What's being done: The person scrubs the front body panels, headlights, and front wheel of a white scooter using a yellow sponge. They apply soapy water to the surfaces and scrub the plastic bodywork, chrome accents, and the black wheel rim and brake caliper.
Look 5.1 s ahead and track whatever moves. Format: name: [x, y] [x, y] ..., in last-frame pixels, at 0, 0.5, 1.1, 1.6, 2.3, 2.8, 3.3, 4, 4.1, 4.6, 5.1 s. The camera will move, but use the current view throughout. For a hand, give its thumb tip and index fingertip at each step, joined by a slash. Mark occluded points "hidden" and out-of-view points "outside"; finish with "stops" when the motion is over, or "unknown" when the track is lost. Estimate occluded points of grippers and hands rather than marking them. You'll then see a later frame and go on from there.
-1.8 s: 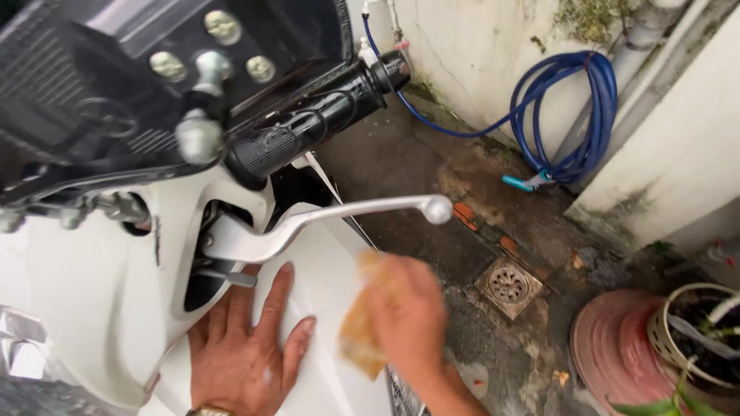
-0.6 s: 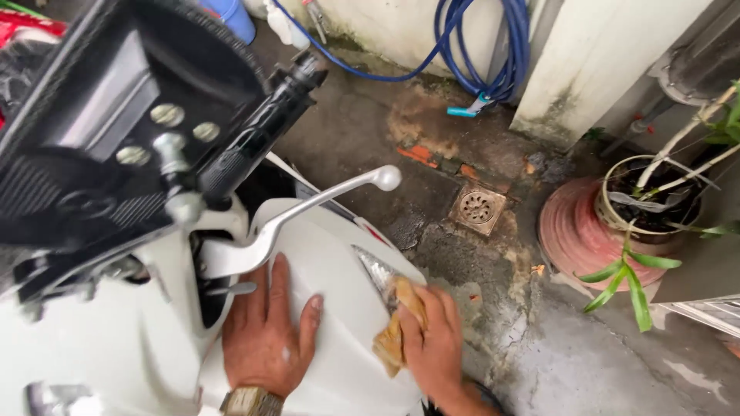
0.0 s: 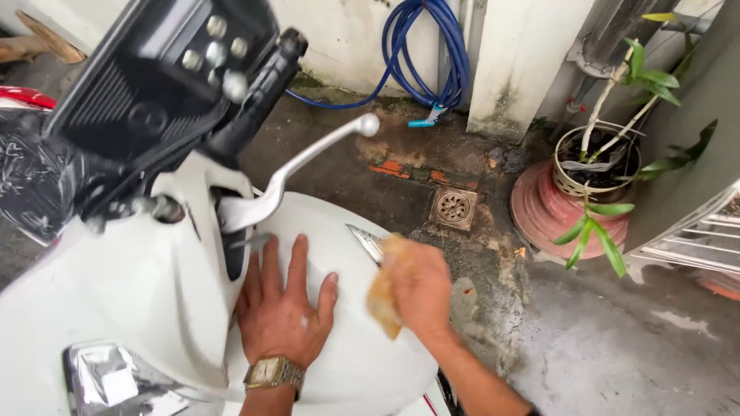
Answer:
yellow sponge: [386, 289] [416, 333] [419, 321] [368, 322] [372, 288] [418, 323] [431, 355] [401, 360] [372, 340] [305, 260] [382, 262]
left hand: [330, 283]/[298, 241] [331, 284]/[296, 243] [332, 284]/[295, 242] [315, 281]/[282, 245] [312, 282]/[280, 244] [312, 282]/[280, 244] [313, 281]/[281, 244] [314, 281]/[283, 245] [312, 281]/[283, 246] stops
right hand: [396, 267]/[400, 250] [432, 310]/[439, 303] [435, 302]/[429, 308] [385, 287]/[392, 284] [382, 258]/[383, 252] [434, 299]/[428, 304] [446, 331]/[441, 339] [418, 331]/[423, 323] [395, 309]/[399, 303] [312, 227]/[305, 211] [391, 243]/[392, 242]

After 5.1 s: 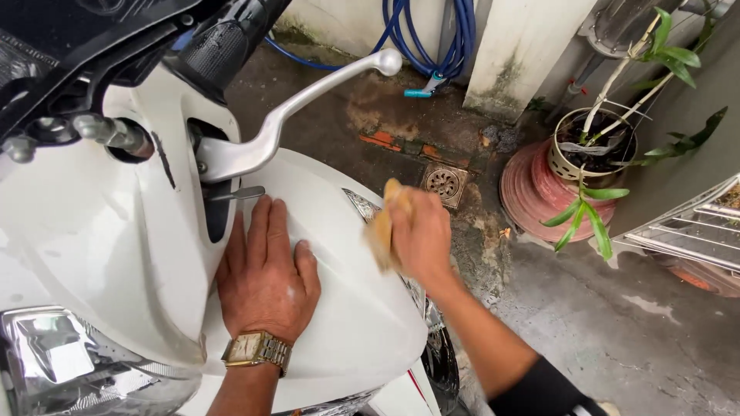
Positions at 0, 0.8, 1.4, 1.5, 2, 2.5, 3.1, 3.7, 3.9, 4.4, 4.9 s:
yellow sponge: [383, 229] [392, 326] [342, 231] [348, 307] [415, 331] [406, 351] [372, 365] [379, 369] [361, 379] [394, 385] [337, 409]
left hand: [302, 244]/[277, 202] [304, 244]/[279, 205] [310, 244]/[277, 203] [314, 242]/[281, 205] [318, 243]/[285, 207] [319, 246]/[284, 209] [313, 252]/[274, 213] [319, 261]/[279, 216] [323, 264]/[282, 216] stops
right hand: [395, 209]/[395, 209] [410, 301]/[413, 291] [350, 210]/[354, 202] [361, 274]/[364, 254] [434, 313]/[428, 317] [431, 329]/[431, 333] [406, 354]/[409, 351] [412, 351]/[414, 348] [398, 364]/[406, 349] [423, 374]/[411, 369] [380, 398]/[387, 389]

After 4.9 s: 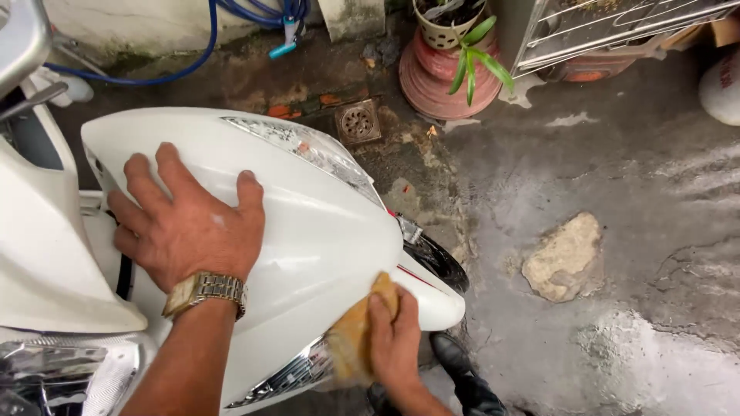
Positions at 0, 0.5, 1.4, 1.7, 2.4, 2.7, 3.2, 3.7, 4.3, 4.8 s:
yellow sponge: [356, 330] [330, 349] [300, 232] [275, 224] [222, 256] [199, 278] [257, 329] [236, 414] [275, 381] outside
left hand: [246, 186]/[166, 156] [243, 184]/[169, 158] [226, 171]/[159, 138] [217, 164]/[162, 139] [247, 281]/[209, 212] unknown
right hand: [387, 294]/[392, 288] [357, 318]/[362, 299] [320, 195]/[331, 185] [287, 193]/[285, 174] [325, 232]/[289, 177] [189, 237]/[173, 200] [281, 289]/[276, 290] [257, 391]/[256, 360] [295, 346]/[315, 313] outside

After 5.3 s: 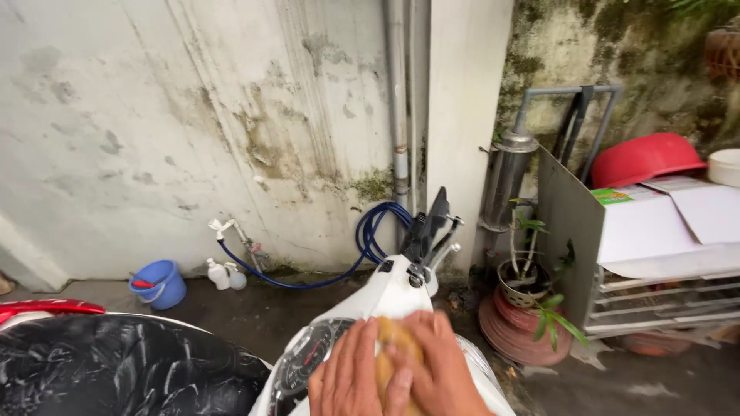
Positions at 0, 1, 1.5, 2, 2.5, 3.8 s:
yellow sponge: [393, 358] [379, 344] [383, 313] [370, 305] [322, 336] outside
left hand: [397, 364]/[370, 320] [356, 338]/[365, 308] [397, 301]/[375, 286] [365, 298]/[361, 264] [321, 335]/[324, 284] outside/[259, 354]
right hand: [394, 343]/[398, 319] [405, 350]/[405, 336] [400, 382]/[417, 358] [379, 415]/[422, 360] [361, 359]/[404, 337] [338, 291]/[391, 285]

